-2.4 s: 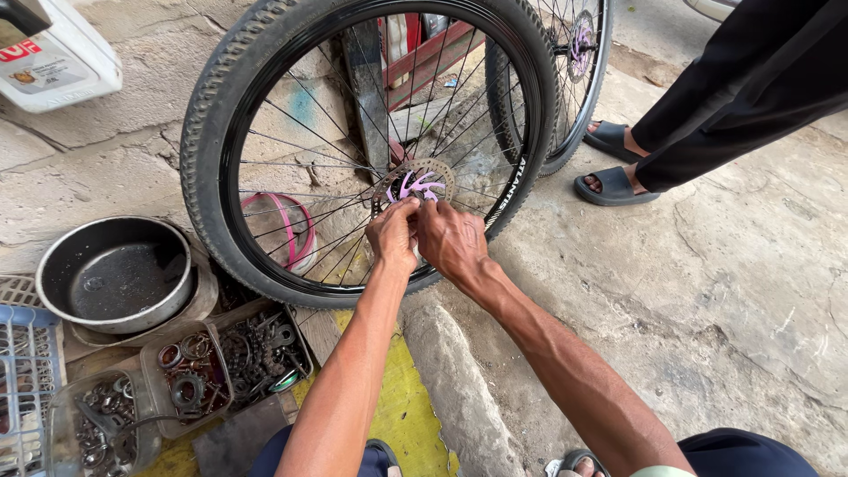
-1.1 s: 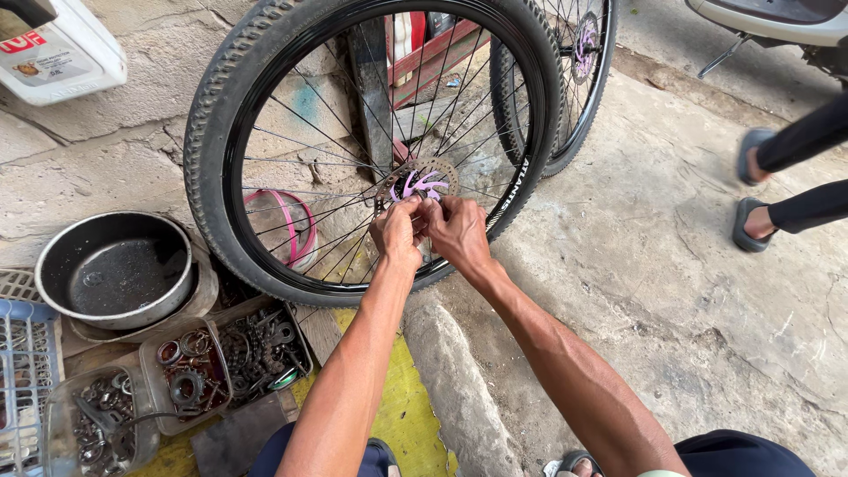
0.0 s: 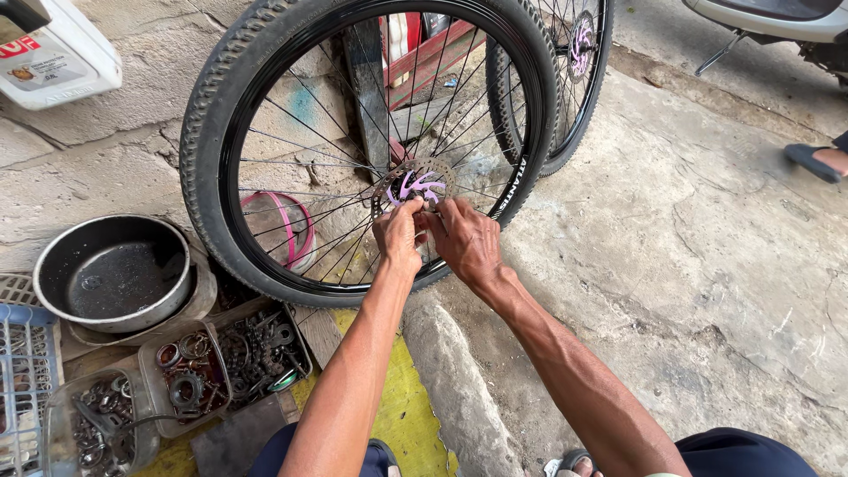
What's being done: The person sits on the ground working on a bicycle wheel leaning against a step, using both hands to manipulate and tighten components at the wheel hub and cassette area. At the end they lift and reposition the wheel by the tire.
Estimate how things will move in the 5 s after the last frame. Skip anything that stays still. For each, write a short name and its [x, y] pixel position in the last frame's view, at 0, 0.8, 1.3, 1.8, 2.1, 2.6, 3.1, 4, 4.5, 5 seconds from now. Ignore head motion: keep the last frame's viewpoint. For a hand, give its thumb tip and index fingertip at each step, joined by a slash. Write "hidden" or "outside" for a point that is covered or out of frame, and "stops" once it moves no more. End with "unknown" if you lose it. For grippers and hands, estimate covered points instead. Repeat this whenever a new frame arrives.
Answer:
right hand: [429, 215]/[443, 215] [425, 203]/[419, 202] [413, 207]/[428, 215] [424, 204]/[438, 212] [426, 215]/[447, 213] [425, 211]/[430, 219] [428, 198]/[416, 217] [424, 213]/[446, 211] [419, 201]/[410, 214] [434, 199]/[427, 220]

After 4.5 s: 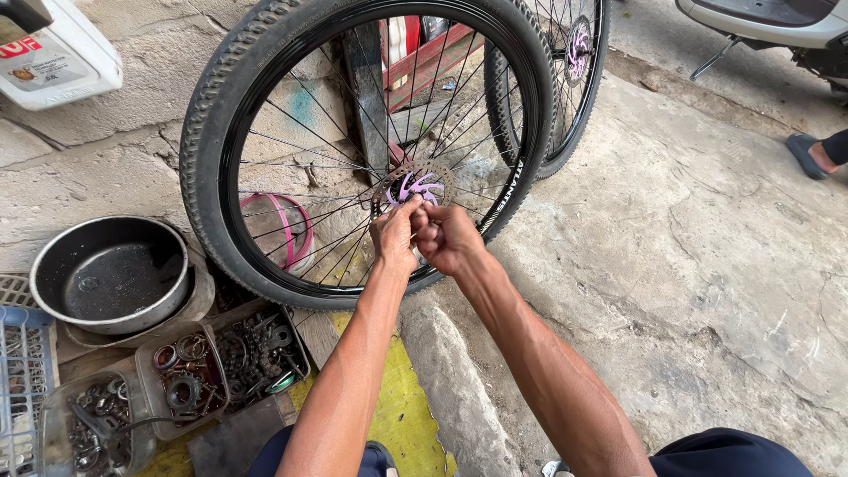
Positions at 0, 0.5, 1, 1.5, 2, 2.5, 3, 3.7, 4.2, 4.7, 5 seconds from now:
right hand: [418, 201]/[410, 213] [433, 198]/[426, 219] [423, 214]/[442, 210] [423, 209]/[438, 220] [424, 202]/[414, 209] [414, 213]/[430, 215] [427, 201]/[413, 214] [430, 217]/[433, 203] [429, 213]/[428, 208] [430, 219]/[429, 214] [440, 219]/[444, 216]

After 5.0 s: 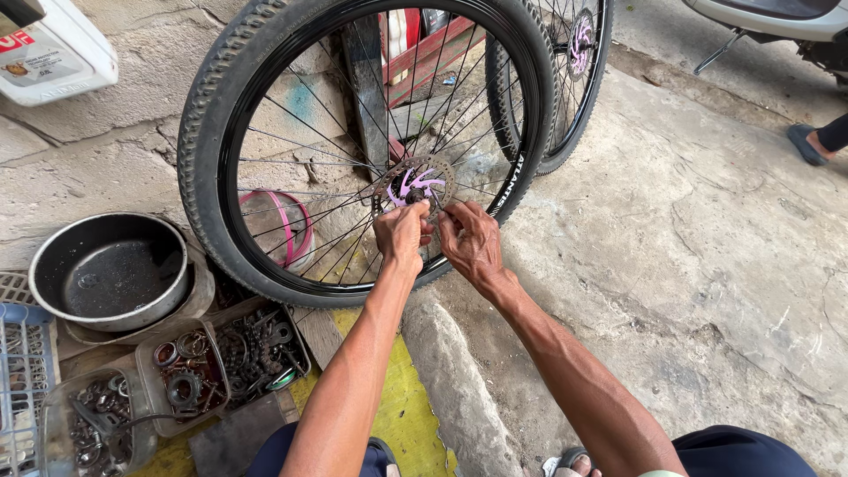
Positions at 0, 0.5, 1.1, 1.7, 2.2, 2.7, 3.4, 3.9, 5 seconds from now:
right hand: [443, 214]/[446, 211] [445, 215]/[443, 208] [434, 213]/[434, 204] [436, 199]/[428, 206] [435, 199]/[436, 202] [443, 196]/[441, 210] [443, 207]/[450, 205] [438, 202]/[430, 207] [443, 203]/[447, 213]

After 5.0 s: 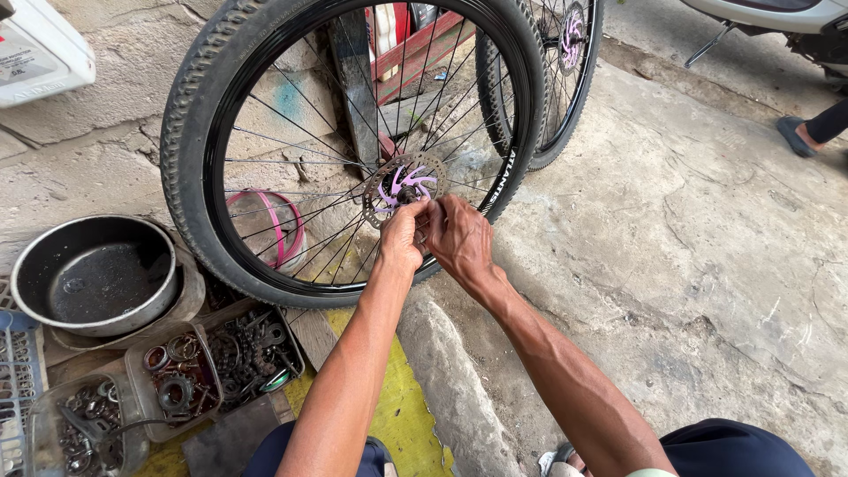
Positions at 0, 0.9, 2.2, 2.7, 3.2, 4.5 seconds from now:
left hand: [424, 197]/[423, 201] [421, 204]/[425, 208] [400, 207]/[419, 212] [412, 226]/[415, 225] [410, 225]/[409, 213] [418, 216]/[417, 218]
right hand: [435, 205]/[439, 214] [448, 224]/[432, 199] [435, 199]/[434, 211] [438, 243]/[442, 250] [426, 229]/[430, 233] [429, 236]/[438, 229]

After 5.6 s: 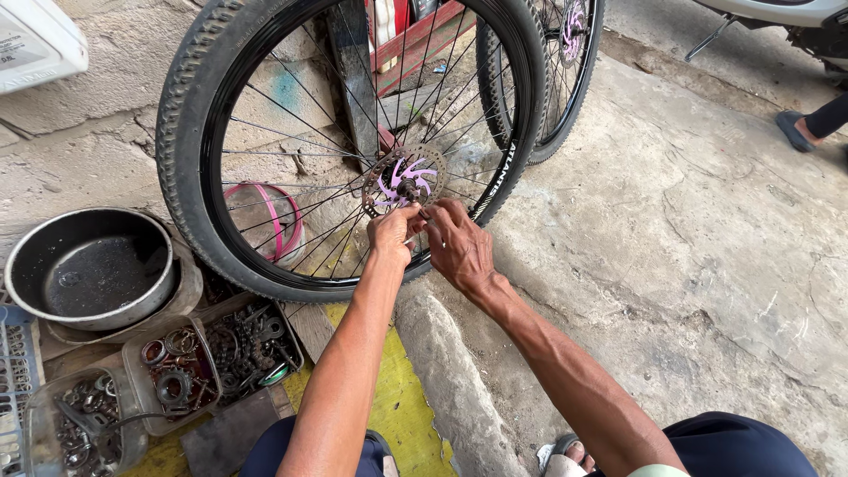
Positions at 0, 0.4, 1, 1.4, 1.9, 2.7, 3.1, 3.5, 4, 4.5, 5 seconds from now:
right hand: [427, 226]/[427, 209] [419, 215]/[421, 230] [418, 213]/[431, 221] [424, 209]/[442, 210] [419, 213]/[414, 227] [436, 206]/[426, 223] [427, 221]/[444, 210] [427, 223]/[441, 227] [424, 222]/[431, 223] [423, 223]/[426, 224] [430, 231]/[423, 219]

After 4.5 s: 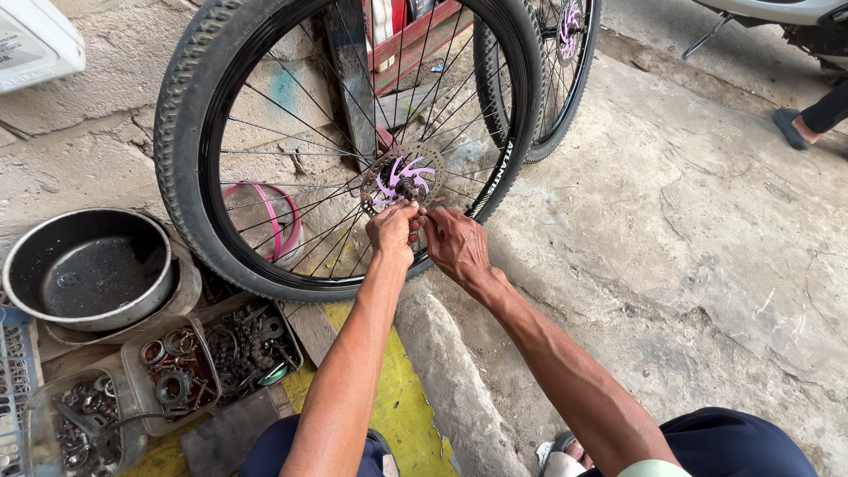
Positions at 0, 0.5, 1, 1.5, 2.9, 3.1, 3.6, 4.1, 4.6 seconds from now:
small metal axle nut: [423, 211] [420, 209] [410, 210] [405, 210] [408, 212] [408, 210] [408, 208] [407, 209] hidden
left hand: [417, 203]/[414, 199] [415, 203]/[413, 202] [403, 206]/[403, 206] stops
right hand: [424, 218]/[428, 218] [431, 226]/[425, 214] [421, 228]/[413, 214] [415, 230]/[407, 210] [407, 224]/[427, 202] [410, 220]/[429, 211] [413, 214]/[403, 228] [404, 227]/[423, 229] [407, 218]/[420, 216]

